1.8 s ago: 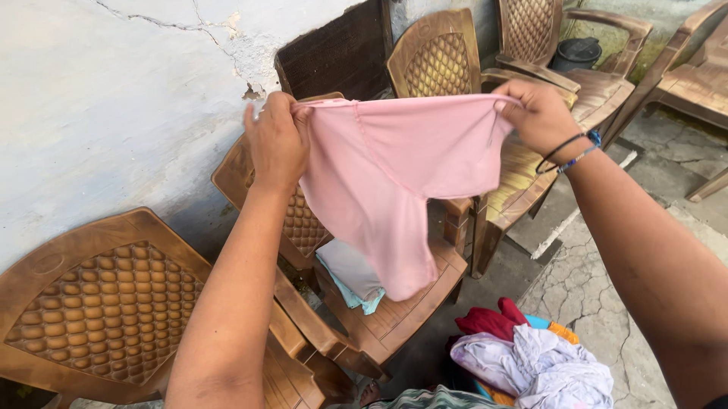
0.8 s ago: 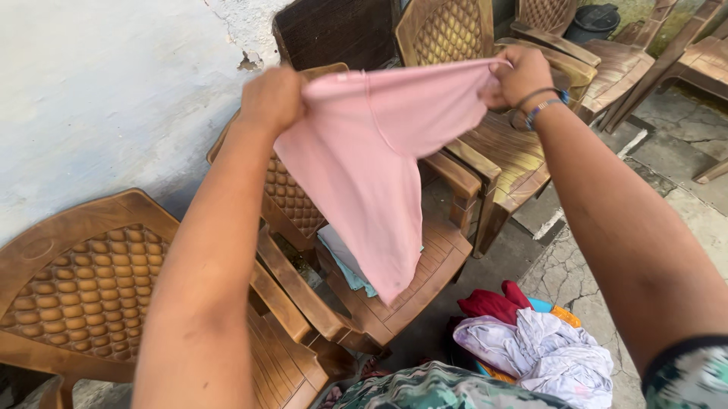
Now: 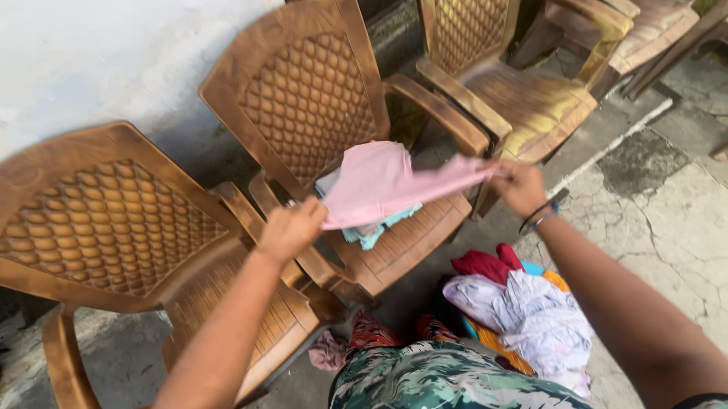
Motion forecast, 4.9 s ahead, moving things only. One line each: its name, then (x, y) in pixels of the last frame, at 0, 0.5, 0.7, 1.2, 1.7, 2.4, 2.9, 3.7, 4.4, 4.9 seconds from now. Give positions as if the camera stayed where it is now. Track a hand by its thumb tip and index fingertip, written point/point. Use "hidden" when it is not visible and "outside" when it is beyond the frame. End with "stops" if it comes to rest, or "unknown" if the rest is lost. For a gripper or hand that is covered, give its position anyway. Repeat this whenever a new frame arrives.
pink T-shirt: (381, 191) (384, 246) (385, 258) (390, 269) (387, 256) (391, 206) (395, 221) (398, 230) (392, 199) (400, 212)
left hand: (318, 219)/(320, 215) (349, 288)/(352, 284) (367, 321)/(368, 316) (380, 337)/(382, 334) (409, 339)/(412, 334) (408, 260)/(414, 247) (396, 279)/(399, 268) (379, 289)/(382, 281) (368, 219)/(370, 200) (364, 179)/(369, 169)
right hand: (487, 176)/(481, 166) (504, 247)/(492, 240) (514, 257)/(509, 252) (513, 285)/(514, 277) (419, 291)/(407, 287) (410, 279)/(407, 220) (443, 271)/(437, 263) (442, 279)/(434, 272) (436, 221)/(427, 209) (414, 173)/(415, 158)

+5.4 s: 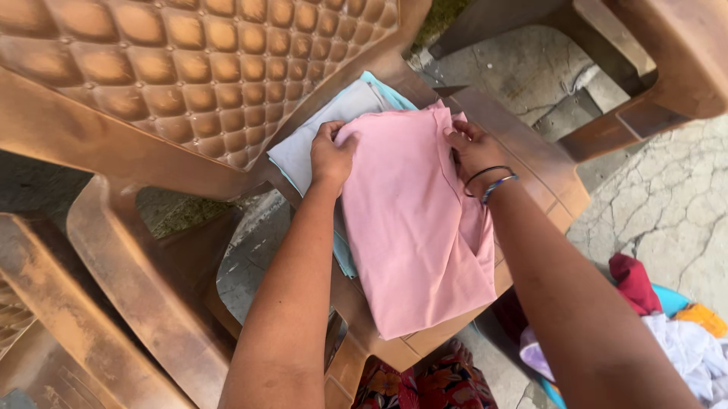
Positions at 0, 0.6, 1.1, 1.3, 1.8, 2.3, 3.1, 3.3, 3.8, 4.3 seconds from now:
left hand: (356, 138)/(343, 126) (347, 183)/(330, 161) (373, 243)/(356, 219) (383, 253)/(361, 223) (422, 264)/(372, 223) (424, 264)/(380, 225) (423, 264)/(380, 226) (416, 268)/(372, 228) (418, 261)/(378, 226) (410, 256)/(385, 230)
right hand: (449, 136)/(451, 129) (431, 242)/(440, 224) (447, 264)/(453, 260) (455, 268)/(459, 272) (468, 266)/(477, 254) (433, 123)/(434, 110) (442, 148)/(452, 123) (431, 253)/(424, 221) (423, 216)/(436, 179) (429, 216)/(439, 179)

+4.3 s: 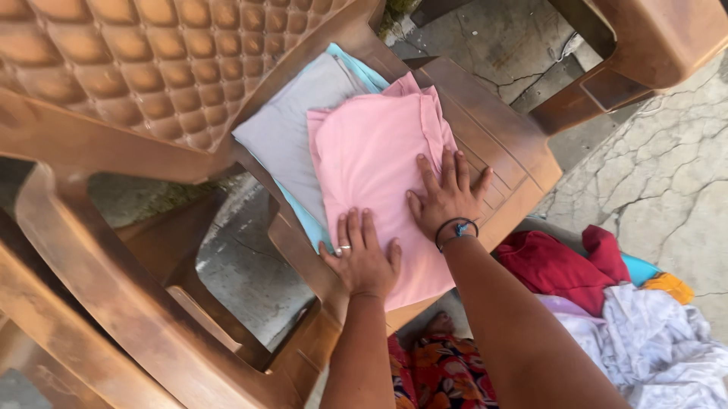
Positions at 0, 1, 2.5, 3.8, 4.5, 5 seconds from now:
left hand: (390, 236)/(364, 210) (320, 116)/(313, 100) (319, 130)/(324, 122) (329, 138)/(334, 136) (302, 127)/(299, 135) (293, 100)/(294, 98)

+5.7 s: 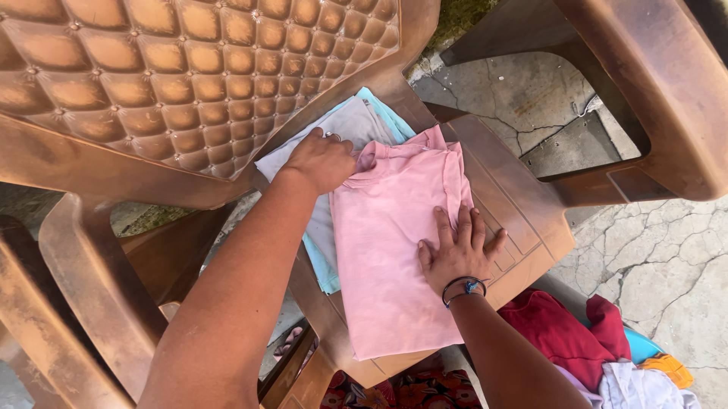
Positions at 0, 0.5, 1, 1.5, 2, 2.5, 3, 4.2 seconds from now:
pink T-shirt: (398, 241) (398, 242) (397, 238) (397, 238) (397, 238) (397, 238) (380, 245) (400, 212)
left hand: (337, 165)/(338, 166) (325, 141)/(330, 140) (376, 206)/(358, 173) (397, 235)/(363, 206) (391, 244)/(358, 213) (403, 379)/(384, 318) (361, 351)/(362, 338) (387, 229)/(392, 192)
right hand: (423, 244)/(439, 209) (423, 244)/(439, 209) (425, 243)/(441, 205) (426, 242)/(441, 204) (420, 252)/(439, 214) (441, 372)/(429, 307) (451, 345)/(425, 326) (401, 218)/(408, 182)

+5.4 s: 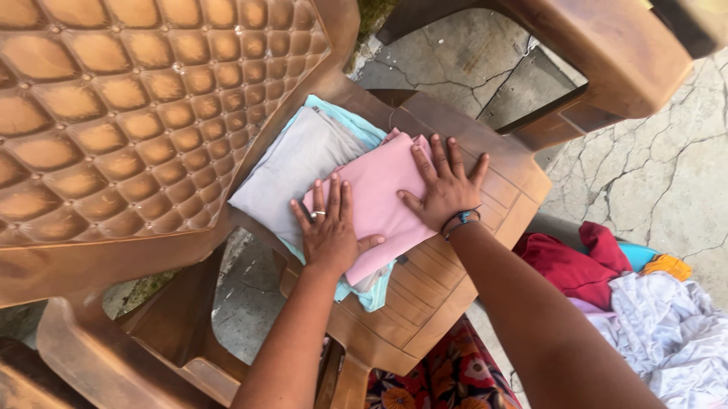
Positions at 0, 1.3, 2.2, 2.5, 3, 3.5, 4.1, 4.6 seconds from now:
pink T-shirt: (375, 204) (376, 208) (320, 201) (316, 211) (303, 214) stops
white patterned garment: (669, 332) (669, 332) (669, 332) (669, 332) (669, 332) (669, 332) (669, 332) (704, 395)
left hand: (385, 242)/(342, 180) (346, 217)/(342, 224) (265, 196)/(247, 164) (267, 174)/(249, 143) (325, 194)/(299, 160) (325, 192)/(300, 160) (332, 214)/(305, 175) (517, 363)/(522, 333)
right hand: (399, 192)/(417, 144) (408, 197)/(442, 147) (360, 269)/(367, 240) (338, 258)/(342, 253) (324, 244)/(318, 206) (330, 233)/(331, 194) (339, 263)/(345, 211) (594, 341)/(622, 319)

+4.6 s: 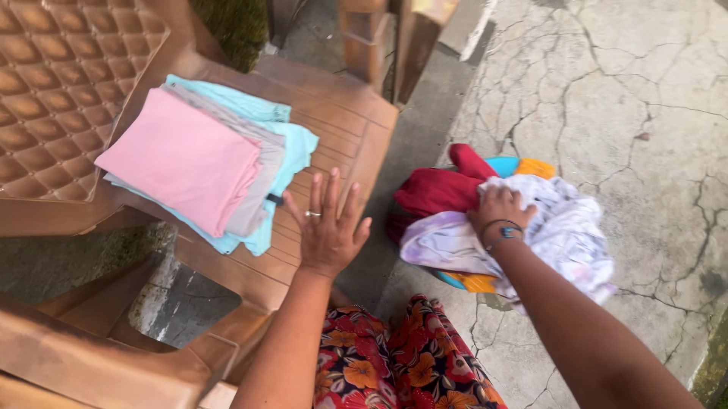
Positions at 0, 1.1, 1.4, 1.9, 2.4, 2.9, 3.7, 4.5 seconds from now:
white patterned garment: (555, 229) outside outside (499, 183) hidden outside hidden (333, 98)
left hand: (369, 216)/(353, 183) outside unknown

